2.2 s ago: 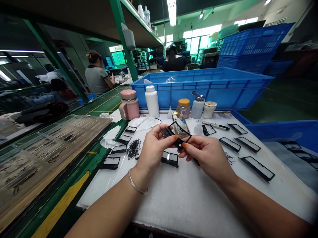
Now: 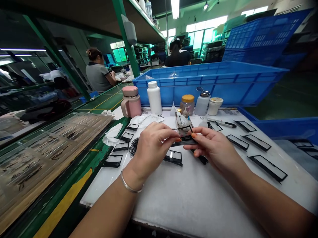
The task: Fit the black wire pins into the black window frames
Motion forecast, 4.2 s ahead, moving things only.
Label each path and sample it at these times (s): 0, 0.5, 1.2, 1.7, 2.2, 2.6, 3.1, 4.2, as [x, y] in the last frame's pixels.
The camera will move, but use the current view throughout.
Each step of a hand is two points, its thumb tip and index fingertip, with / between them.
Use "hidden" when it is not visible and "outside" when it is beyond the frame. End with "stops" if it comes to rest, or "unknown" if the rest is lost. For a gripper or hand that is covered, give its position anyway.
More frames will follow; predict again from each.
right hand: [189, 133]/[189, 134] [188, 135]/[193, 139] [187, 139]/[186, 138] [187, 134]/[186, 138] [186, 135]/[184, 138] [186, 137]/[184, 139] [185, 137]/[183, 139] [184, 141]/[184, 139]

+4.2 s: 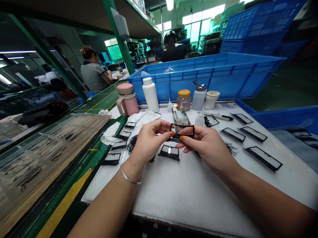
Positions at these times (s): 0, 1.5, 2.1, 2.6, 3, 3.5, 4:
black window frame: [182, 133] [178, 129] [177, 131] stops
left hand: [176, 132]/[174, 129] [172, 131]/[169, 124] [178, 135]/[176, 123] [178, 136]/[177, 125] [177, 136]/[177, 125] [172, 132]/[173, 122] [170, 132]/[170, 127]
right hand: [179, 136]/[178, 135] [184, 132]/[176, 127] [181, 135]/[173, 133] [180, 135]/[173, 132] [179, 136]/[173, 132] [179, 135]/[172, 130] [181, 136]/[178, 129]

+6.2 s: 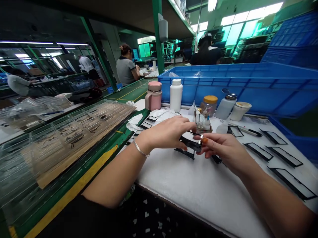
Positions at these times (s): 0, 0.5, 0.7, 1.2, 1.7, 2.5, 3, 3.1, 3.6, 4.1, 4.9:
black window frame: [191, 143] [195, 136] [197, 135] [197, 135] [202, 132] [201, 133] [201, 132] [201, 132] [201, 133] [202, 133] [205, 130]
black wire pin: hidden hidden hidden hidden [199, 127] [193, 130] [192, 129] [192, 128] [192, 127] [191, 125] [190, 122]
left hand: [187, 149]/[193, 134] [157, 130]/[160, 133] [156, 136]/[159, 137] [160, 125]/[163, 127] [196, 127]/[200, 130] [190, 129]/[193, 130] [191, 130]/[195, 127] [191, 129]/[194, 126] [191, 126]/[192, 127] [190, 125]/[191, 122] [188, 122]/[189, 122]
right hand: [200, 138]/[196, 142] [201, 135]/[199, 142] [202, 134]/[200, 139] [202, 134]/[200, 140] [207, 131]/[207, 133] [207, 132]/[202, 131] [207, 133]/[203, 131] [207, 133]/[203, 131] [208, 134]/[204, 130] [208, 136]/[204, 130] [210, 134]/[206, 128]

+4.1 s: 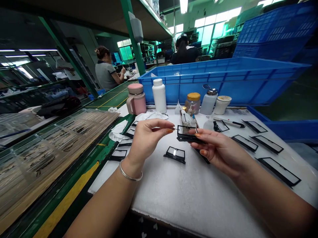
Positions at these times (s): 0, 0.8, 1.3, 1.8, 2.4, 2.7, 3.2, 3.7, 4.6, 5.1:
black window frame: [189, 134] [191, 132] [268, 134] [279, 136] [273, 147] [274, 151] [280, 157] [281, 158] [195, 144] [194, 142]
black wire pin: [175, 128] [173, 125] [176, 127] [178, 129] [178, 130] [179, 131] [180, 131] [180, 131] [171, 123] [171, 123]
left hand: [174, 129]/[175, 126] [172, 126]/[173, 125] [174, 128]/[173, 129] [176, 130]/[174, 131] [176, 131]/[174, 131] [176, 132]/[175, 131] [178, 132]/[176, 132] [178, 132]/[176, 133] [167, 124]/[169, 126] [167, 125]/[169, 126]
right hand: [195, 137]/[190, 131] [196, 136]/[191, 129] [229, 122]/[242, 131] [244, 118]/[250, 137] [238, 128]/[244, 149] [241, 134]/[245, 153] [255, 142]/[249, 157] [256, 143]/[251, 160] [201, 129]/[198, 137] [199, 128]/[198, 136]

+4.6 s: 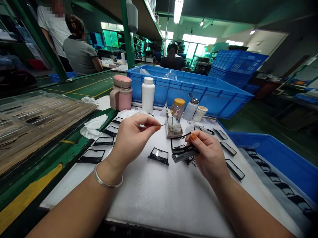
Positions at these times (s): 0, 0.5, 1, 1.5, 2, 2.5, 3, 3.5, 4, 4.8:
black window frame: [183, 147] [182, 145] [177, 139] [177, 140] [178, 139] [178, 139] [177, 141] [176, 140] [172, 141] [178, 137]
black wire pin: [163, 125] [163, 125] [163, 124] [163, 125] [164, 125] [168, 134] hidden hidden hidden hidden
left hand: [159, 126]/[160, 127] [159, 126]/[161, 127] [160, 126]/[161, 126] [159, 126]/[161, 127] [161, 127]/[162, 127] [168, 133]/[169, 134] [170, 140]/[174, 141] [172, 141]/[175, 142] [174, 141]/[178, 142] [174, 140]/[175, 139]
right hand: [190, 133]/[186, 141] [188, 133]/[186, 140] [186, 133]/[182, 138] [186, 134]/[182, 138] [186, 134]/[183, 138] [185, 134]/[182, 138] [184, 134]/[180, 138] [182, 137]/[178, 134] [179, 140]/[174, 133] [186, 138]/[183, 129]

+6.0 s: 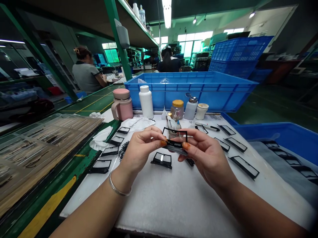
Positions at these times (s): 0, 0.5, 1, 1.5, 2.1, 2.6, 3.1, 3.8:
left hand: [167, 142]/[166, 141] [170, 145]/[170, 144] [166, 144]/[170, 145] [165, 144]/[168, 146] [164, 144]/[168, 145] [167, 145]/[172, 146] [171, 143]/[168, 143] [171, 144]/[168, 144]
right hand: [182, 142]/[179, 132] [178, 142]/[174, 133] [174, 146]/[171, 142] [172, 149]/[170, 142] [171, 150]/[168, 144] [173, 149]/[172, 145] [175, 149]/[174, 144] [176, 149]/[174, 146]

